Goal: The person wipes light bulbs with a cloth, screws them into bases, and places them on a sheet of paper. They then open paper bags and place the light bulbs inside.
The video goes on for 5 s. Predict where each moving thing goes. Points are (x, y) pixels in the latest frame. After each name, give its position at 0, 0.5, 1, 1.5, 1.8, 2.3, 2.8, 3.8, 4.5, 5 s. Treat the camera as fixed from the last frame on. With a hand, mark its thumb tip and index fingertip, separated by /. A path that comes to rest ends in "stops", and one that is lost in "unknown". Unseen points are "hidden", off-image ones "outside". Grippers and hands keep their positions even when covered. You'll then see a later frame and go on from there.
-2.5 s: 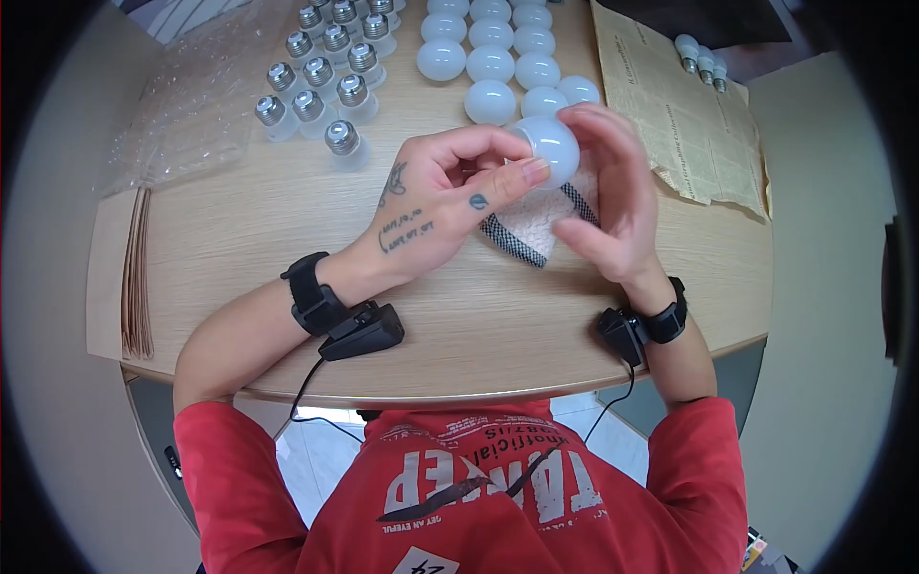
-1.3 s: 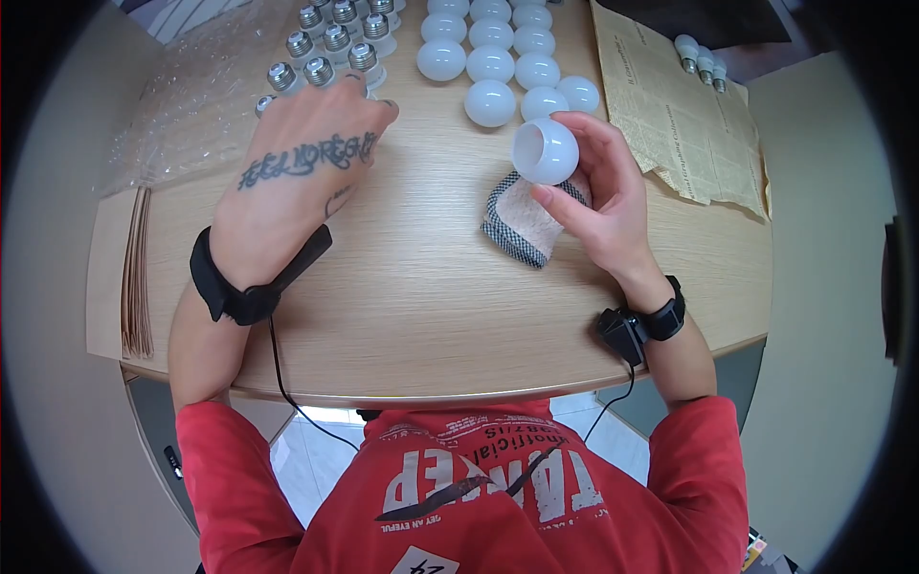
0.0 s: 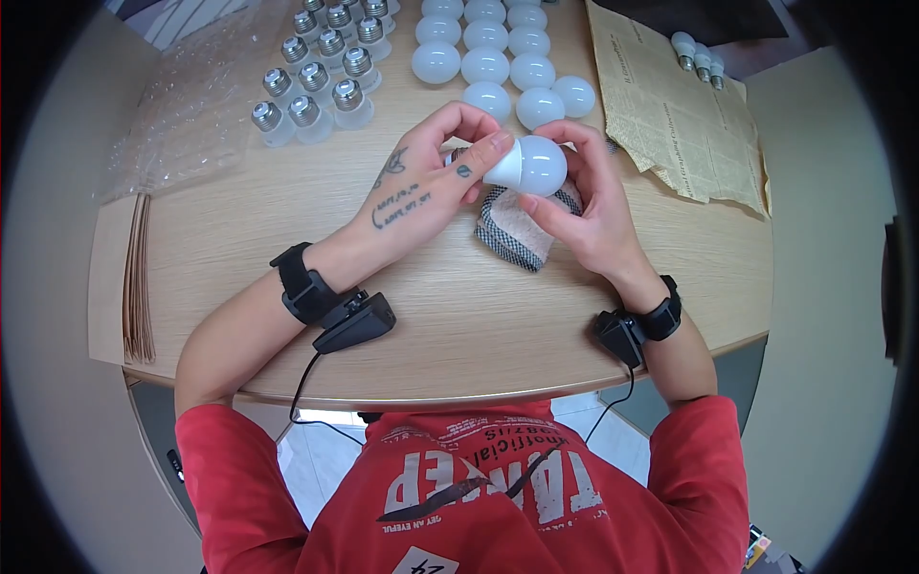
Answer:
white bulb globe: (541, 165) (549, 182) (555, 178) (548, 182) (545, 182) (552, 152) (541, 132) (662, 33) stops
white bulb base with metal screw cap: (495, 164) (505, 175) (512, 172) (509, 178) (507, 178) (507, 185) (519, 181) hidden (664, 51) (664, 51)
left hand: (510, 140)/(503, 142) (517, 151)/(505, 150) (515, 153)/(508, 171) (510, 156)/(501, 174) (510, 155)/(500, 174) (504, 153)/(513, 176) (507, 158)/(511, 168) (513, 167)/(514, 174) (512, 167)/(515, 175) (489, 146)/(493, 152)
right hand: (522, 203)/(540, 133) (510, 208)/(518, 148) (510, 201)/(528, 142) (498, 216)/(517, 149) (501, 224)/(518, 145) (520, 192)/(565, 99) (518, 183)/(526, 124) (662, 59)/(673, 66) (675, 57)/(688, 56) (563, 103)/(560, 74)

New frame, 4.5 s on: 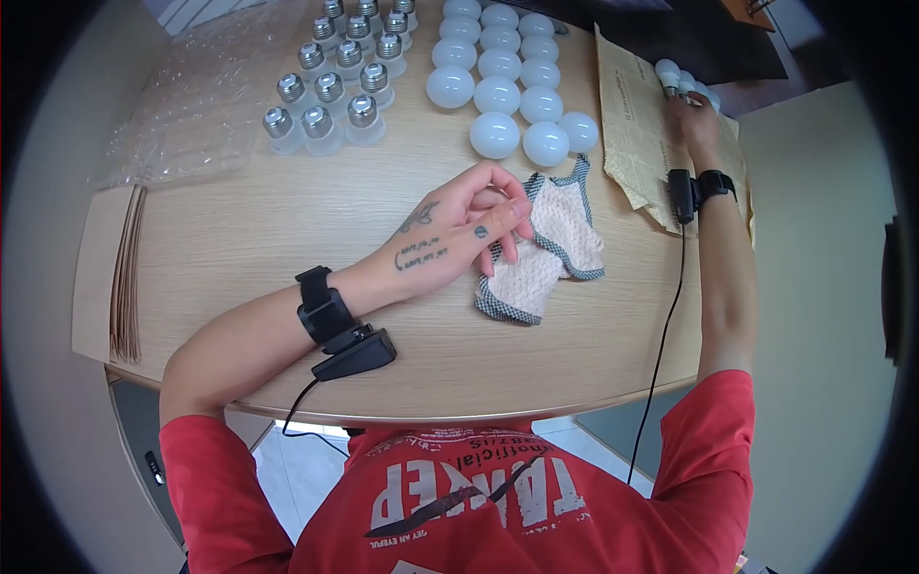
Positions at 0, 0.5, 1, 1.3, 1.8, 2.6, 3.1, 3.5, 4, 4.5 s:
white bulb globe: (494, 135) (494, 135) (496, 155) (498, 159) (528, 154) (506, 171) (507, 177) (508, 173) (513, 172) (525, 185)
pale pink cloth with checkered trim: (543, 244) (543, 244) (543, 244) (543, 244) (543, 244) (530, 255) (562, 228) (532, 227) (529, 232) (520, 242)
left hand: (523, 203)/(522, 208) (503, 180)/(504, 184) (486, 171)/(475, 159) (483, 175)/(472, 161) (486, 152)/(501, 180) (506, 176)/(506, 189) (509, 182)/(509, 195) (514, 191)/(513, 201) (513, 196)/(516, 201) (524, 211)/(524, 220)
right hand: (674, 95)/(687, 94) (574, 142)/(574, 114) (507, 190)/(509, 131) (504, 191)/(510, 138) (515, 195)/(538, 132) (551, 227)/(564, 223) (642, 147)/(623, 148) (614, 180)/(566, 161) (554, 194)/(545, 153) (540, 198)/(525, 180)

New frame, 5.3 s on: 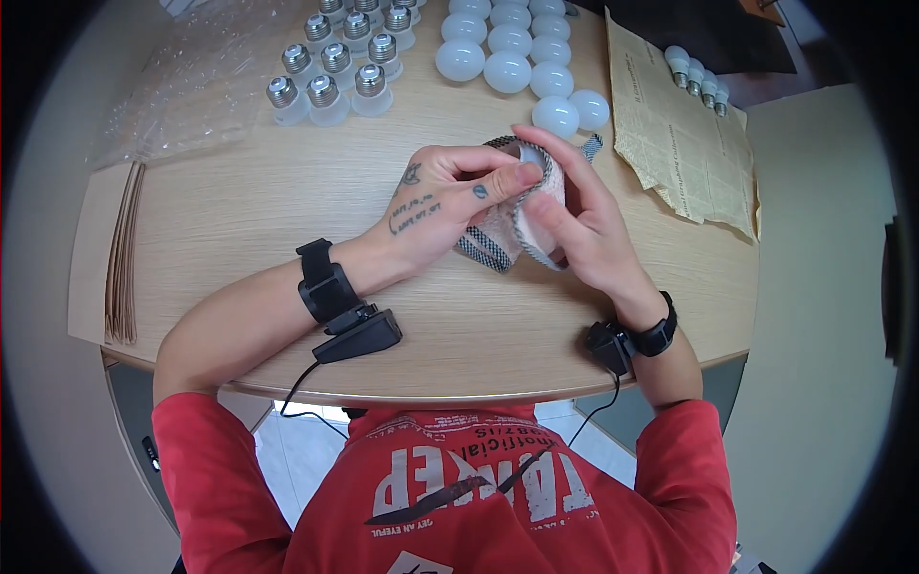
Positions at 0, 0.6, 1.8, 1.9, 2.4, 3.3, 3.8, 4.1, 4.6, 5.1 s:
white bulb globe: (530, 162) hidden hidden hidden (540, 170) (546, 174) (539, 149) (521, 135) (529, 147) (540, 162)
pale pink cloth with checkered trim: (520, 218) (534, 214) (542, 218) (543, 221) (527, 230) (530, 231) (528, 229) (537, 221) (517, 250) (517, 250)
left hand: (529, 177)/(536, 184) (532, 168)/(513, 226) (531, 171)/(519, 219) (532, 171)/(517, 222) (532, 170)/(525, 215) (540, 207)/(531, 214) (537, 178)/(530, 182) (514, 138)/(509, 162) (528, 154)/(517, 171) (537, 175)/(524, 173)
right hand: (528, 199)/(520, 134) (531, 190)/(527, 173) (555, 164)/(543, 158) (549, 170)/(546, 162) (517, 201)/(524, 155) (510, 215)/(529, 153) (526, 199)/(528, 185) (554, 184)/(571, 149) (542, 185)/(564, 130) (519, 200)/(540, 135)

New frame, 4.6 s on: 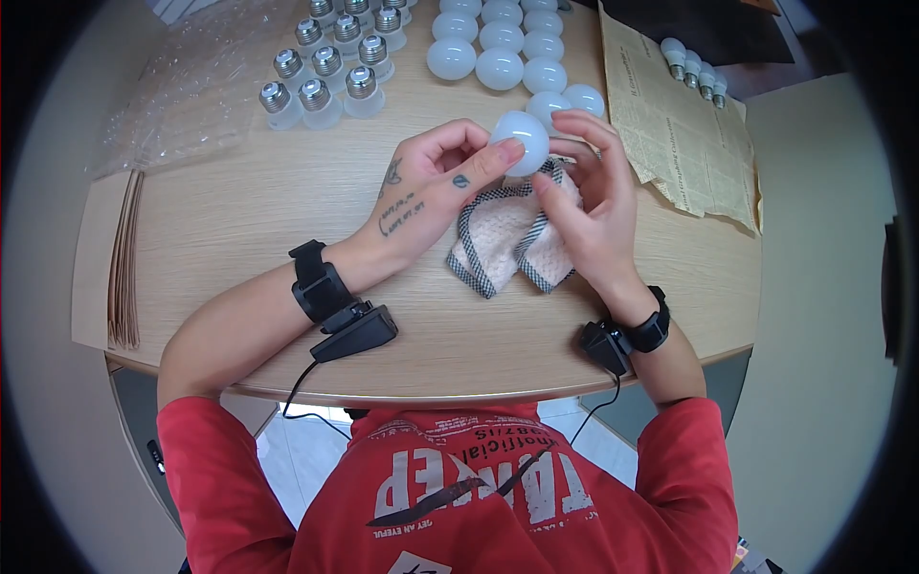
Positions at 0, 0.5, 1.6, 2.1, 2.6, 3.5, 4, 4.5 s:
white bulb globe: (518, 143) (532, 158) (537, 164) (536, 170) (543, 172) (546, 174) (549, 181) (550, 183)
white bulb base with metal screw cap: (362, 92) (362, 92) hidden hidden (473, 116) (503, 161) (508, 172) (510, 173)
left hand: (517, 150)/(508, 168) (528, 171)/(516, 170) (387, 109)/(387, 67) (381, 93)/(385, 66) (478, 114)/(461, 89) (502, 138)/(508, 157) (508, 149)/(511, 167) (511, 151)/(504, 171)
right hand: (534, 181)/(555, 125) (512, 197)/(531, 131) (513, 194)/(534, 128) (512, 195)/(532, 140) (516, 196)/(534, 142) (513, 197)/(529, 135) (503, 209)/(525, 137) (497, 213)/(541, 137)

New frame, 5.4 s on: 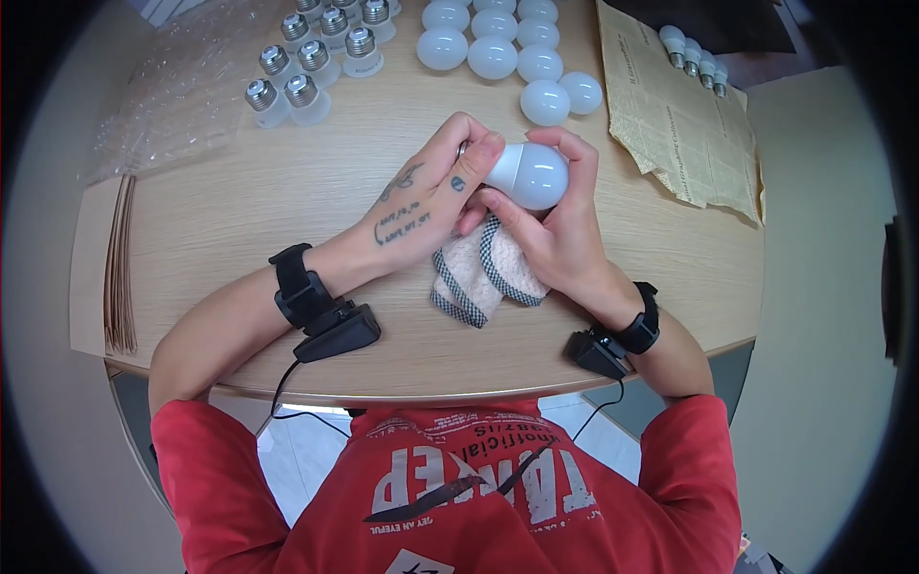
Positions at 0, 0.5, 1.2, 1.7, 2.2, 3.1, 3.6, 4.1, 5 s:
white bulb globe: (541, 177) (555, 149) (603, 146) (638, 26) (649, 33) (652, 20) stops
white bulb base with metal screw cap: (498, 165) (511, 149) (541, 143) (639, 54) (648, 48) (660, 40) stops
left hand: (495, 138)/(491, 168) (496, 144)/(509, 154) (509, 171)/(521, 127) (511, 179)/(521, 136) stops
right hand: (485, 198)/(532, 137) (508, 174)/(552, 116) (540, 162)/(599, 97) (632, 59)/(638, 55) (643, 49)/(660, 55) (659, 42)/(682, 46) (677, 66)/(687, 70) (671, 45)/(686, 50) (652, 41)/(671, 48)

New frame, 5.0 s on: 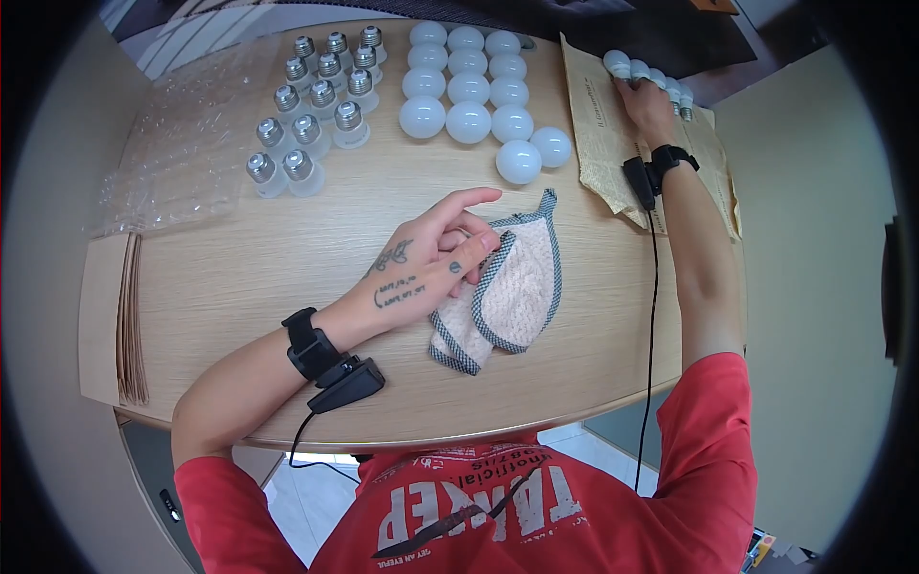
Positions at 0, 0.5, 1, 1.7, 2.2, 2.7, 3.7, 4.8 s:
pale pink cloth with checkered trim: (504, 288) (504, 288) (504, 288) (504, 288) (504, 288) (493, 301) (511, 264) (541, 262)
left hand: (489, 242)/(496, 201) (488, 241)/(497, 202) (488, 241)/(497, 201) (489, 242)/(498, 202) (483, 234)/(493, 200) (484, 234)/(493, 208) (491, 224)/(489, 219) (470, 216)/(457, 206)
right hand: (617, 80)/(636, 82) (617, 80)/(637, 84) (617, 78)/(638, 81) (617, 76)/(640, 85) (600, 88)/(611, 96) (518, 285)/(522, 266) (595, 201)/(555, 198) (505, 305)/(505, 238)

